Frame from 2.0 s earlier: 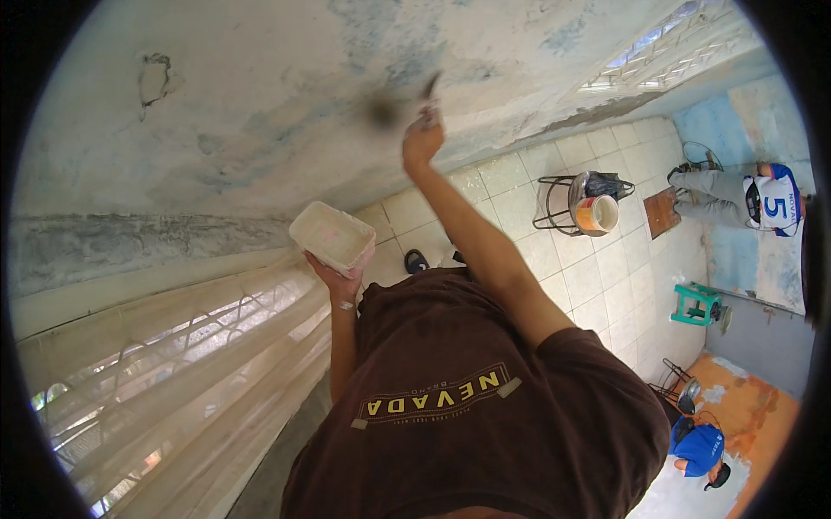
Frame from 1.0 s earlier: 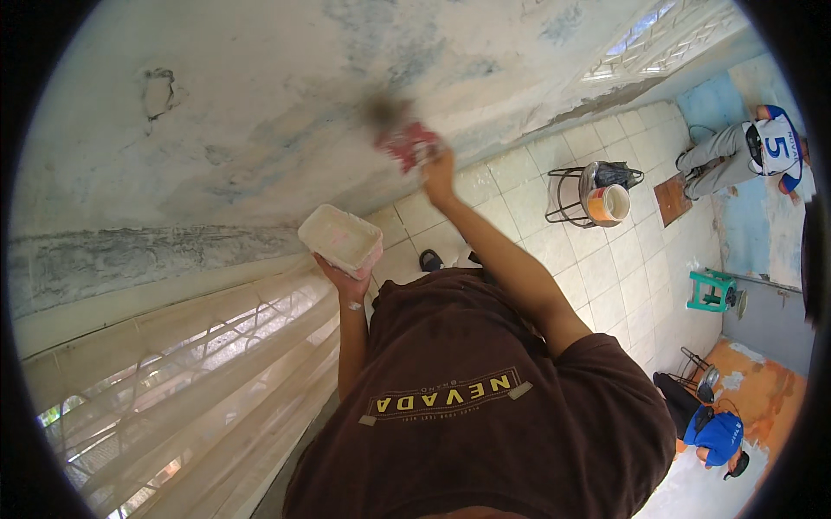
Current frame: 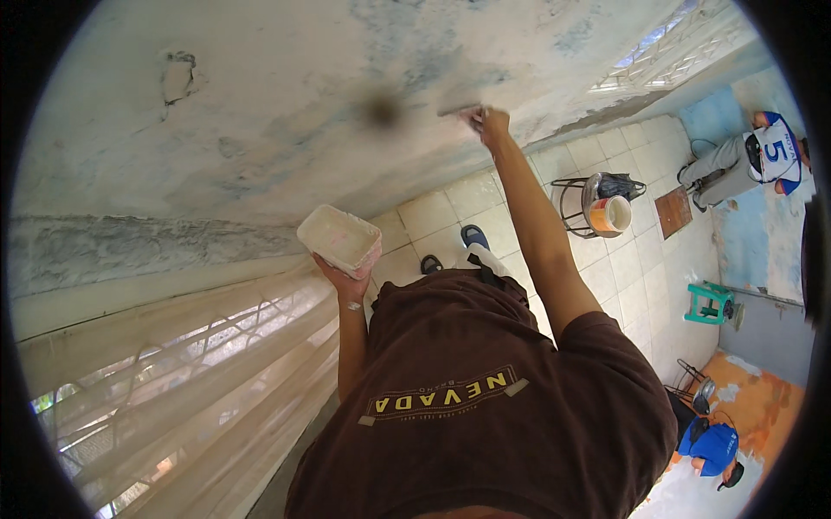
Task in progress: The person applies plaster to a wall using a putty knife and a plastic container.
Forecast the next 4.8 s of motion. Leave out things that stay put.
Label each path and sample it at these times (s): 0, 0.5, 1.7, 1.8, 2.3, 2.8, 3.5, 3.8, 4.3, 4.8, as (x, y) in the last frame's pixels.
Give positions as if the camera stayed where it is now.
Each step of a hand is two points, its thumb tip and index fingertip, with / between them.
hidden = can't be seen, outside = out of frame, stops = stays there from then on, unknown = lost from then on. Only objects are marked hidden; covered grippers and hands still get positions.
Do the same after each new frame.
red putty knife: (465, 114) (532, 55) (461, 152) (460, 157) (385, 122) (502, 80) (513, 102) (364, 157) (478, 72) (410, 162)
rectangular plastic plaster container: (339, 240) (339, 245) (347, 254) (344, 269) (352, 252) (346, 265) (344, 255) stops
left hand: (315, 250)/(334, 227) (314, 256)/(334, 232) (320, 262)/(342, 243) (318, 279)/(337, 259) (327, 259)/(349, 240) (324, 273)/(345, 253) (318, 263)/(341, 242) stops
right hand: (480, 104)/(476, 106) (546, 76)/(546, 65) (465, 153)/(465, 152) (465, 160)/(468, 162) (377, 131)/(379, 125) (493, 95)/(491, 94) (510, 106)/(510, 102) (360, 169)/(358, 167) (466, 81)/(468, 85) (423, 168)/(420, 163)

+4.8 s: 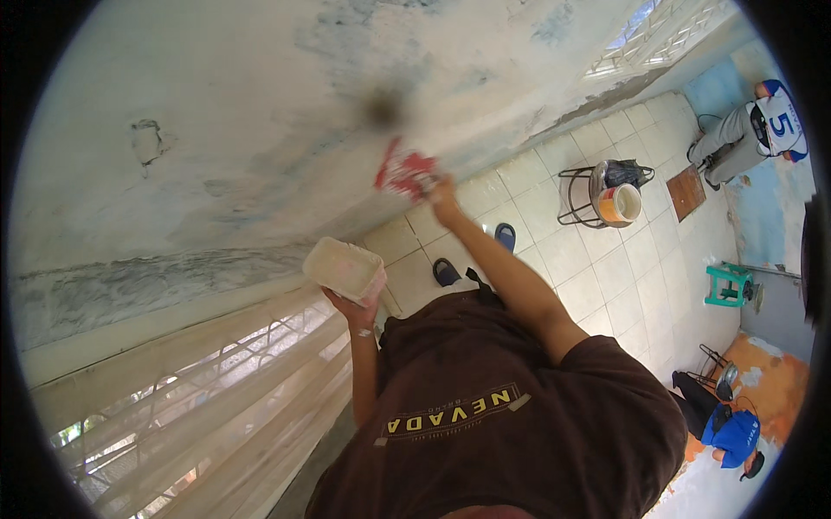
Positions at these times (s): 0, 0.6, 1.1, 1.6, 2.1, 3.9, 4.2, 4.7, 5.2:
red putty knife: (406, 173) (477, 192) (520, 167) (436, 207) (516, 167) (455, 124) (472, 164) (391, 141) (547, 151)
rectangular plastic plaster container: (344, 270) (402, 215) (420, 209) (422, 205) (436, 222) (398, 282) (384, 280) (395, 246) (402, 231)
left hand: (322, 280)/(339, 254) (360, 216)/(383, 198) (382, 216)/(405, 194) (392, 219)/(409, 194) (404, 244)/(414, 216) (365, 293)/(381, 271) (352, 291)/(368, 269) (360, 252)/(379, 232) (364, 234)/(382, 216)
right hand: (420, 177)/(417, 172) (503, 205)/(488, 203) (533, 170)/(530, 164) (449, 210)/(437, 186) (524, 172)/(516, 165) (462, 129)/(457, 125) (471, 159)/(479, 153) (407, 152)/(404, 146) (549, 157)/(547, 153)

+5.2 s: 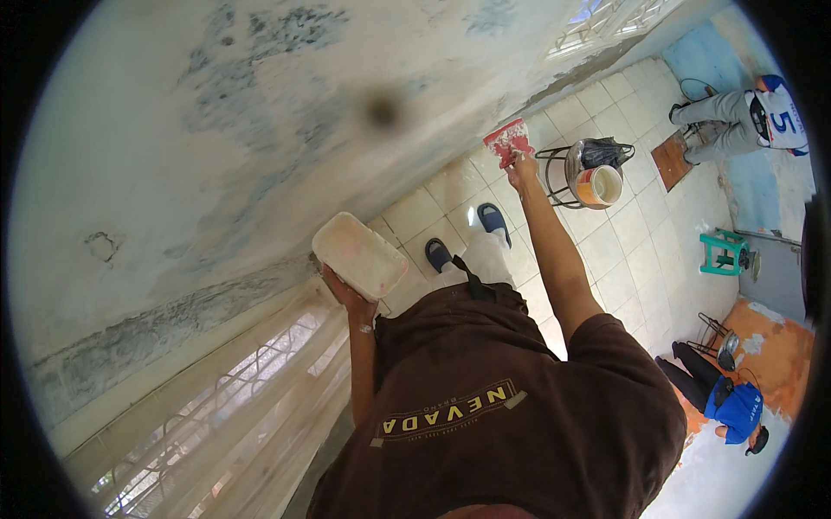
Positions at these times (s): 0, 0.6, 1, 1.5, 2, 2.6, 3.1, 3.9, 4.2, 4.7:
red putty knife: (509, 143) (479, 97) (396, 166) (420, 87) (417, 109) (420, 116) (493, 105) (486, 117) (405, 93) (446, 140)
rectangular plastic plaster container: (360, 256) (381, 241) (391, 225) (364, 242) (344, 253) (339, 247) (338, 252) (336, 249) (331, 253) (328, 264)
left hand: (322, 266)/(339, 243) (348, 252)/(364, 229) (363, 242)/(371, 219) (334, 261)/(347, 233) (311, 270)/(328, 244) (307, 261)/(326, 236) (308, 266)/(327, 240) (306, 266)/(324, 240) (301, 268)/(320, 241) (303, 279)/(319, 252)
right hand: (511, 149)/(509, 145) (478, 105)/(478, 95) (416, 175)/(399, 166) (438, 87)/(431, 89) (408, 115)/(412, 109) (445, 111)/(433, 111) (509, 96)/(499, 104) (494, 112)/(490, 108) (388, 104)/(399, 107) (452, 125)/(442, 129)

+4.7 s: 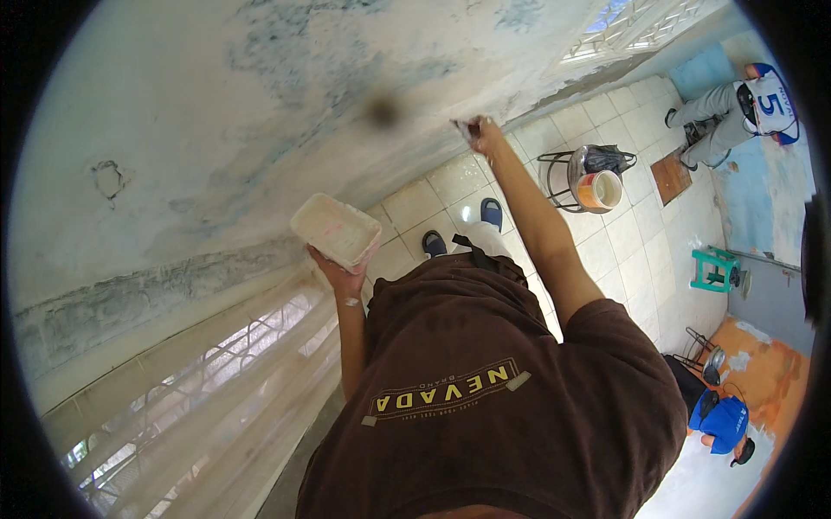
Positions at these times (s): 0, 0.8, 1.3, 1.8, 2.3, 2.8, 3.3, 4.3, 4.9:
red putty knife: (465, 128) (431, 85) (518, 100) (287, 168) (448, 151) (414, 96) (491, 154) (438, 92) (491, 113)
rectangular plastic plaster container: (336, 232) (366, 206) (374, 224) (352, 245) (335, 268) (324, 268) (337, 256) (389, 213) (386, 254)
left hand: (309, 244)/(328, 220) (336, 221)/(351, 193) (348, 244)/(362, 214) (331, 270)/(339, 239) (311, 286)/(325, 254) (300, 291)/(313, 260) (309, 271)/(325, 242) (360, 240)/(372, 207) (368, 273)/(371, 240)
right hand: (472, 115)/(462, 117) (419, 96)/(423, 105) (528, 98)/(522, 96) (312, 183)/(305, 172) (455, 141)/(450, 147) (430, 94)/(425, 94) (496, 151)/(489, 146) (428, 101)/(428, 94) (494, 116)/(491, 107)

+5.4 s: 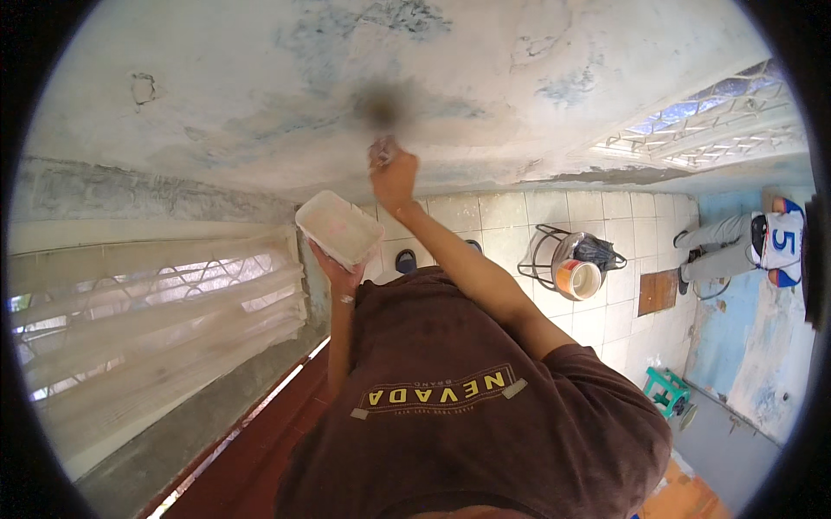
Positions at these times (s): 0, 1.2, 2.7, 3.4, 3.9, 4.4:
red putty knife: (382, 148) (374, 211) (369, 214) (459, 198) (568, 191) (537, 166)
rectangular plastic plaster container: (339, 228) (352, 212) (386, 199) (405, 196) (421, 183) (406, 216)
left hand: (310, 240)/(332, 216) (307, 209)/(341, 187) (338, 193)/(379, 173) (356, 184)/(402, 171) (389, 182)/(409, 163) (383, 216)/(406, 197)
right hand: (385, 147)/(388, 139) (381, 212)/(387, 203) (385, 216)/(390, 198) (479, 193)/(474, 186) (578, 206)/(575, 197) (533, 159)/(536, 155)

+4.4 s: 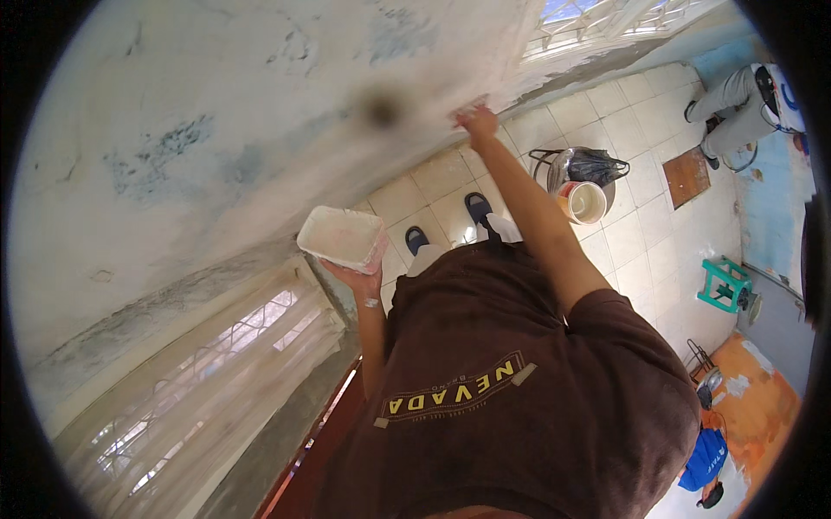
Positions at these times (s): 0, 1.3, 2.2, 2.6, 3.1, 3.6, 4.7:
red putty knife: (469, 112) (441, 107) (425, 153) (469, 96) (373, 134) (442, 94) (528, 65)
rectangular plastic plaster container: (341, 239) (357, 257) (358, 277) (358, 289) (358, 287) (358, 284) (358, 269)
left hand: (320, 250)/(335, 221) (332, 270)/(350, 243) (339, 288)/(351, 257) (340, 309)/(349, 274) (340, 305)/(350, 271) (338, 299)/(348, 266) (338, 300)/(344, 263)
right hand: (459, 107)/(463, 100) (440, 107)/(436, 103) (432, 136)/(424, 137) (477, 101)/(469, 95) (372, 140)/(381, 143) (454, 86)/(446, 86) (538, 74)/(529, 65)

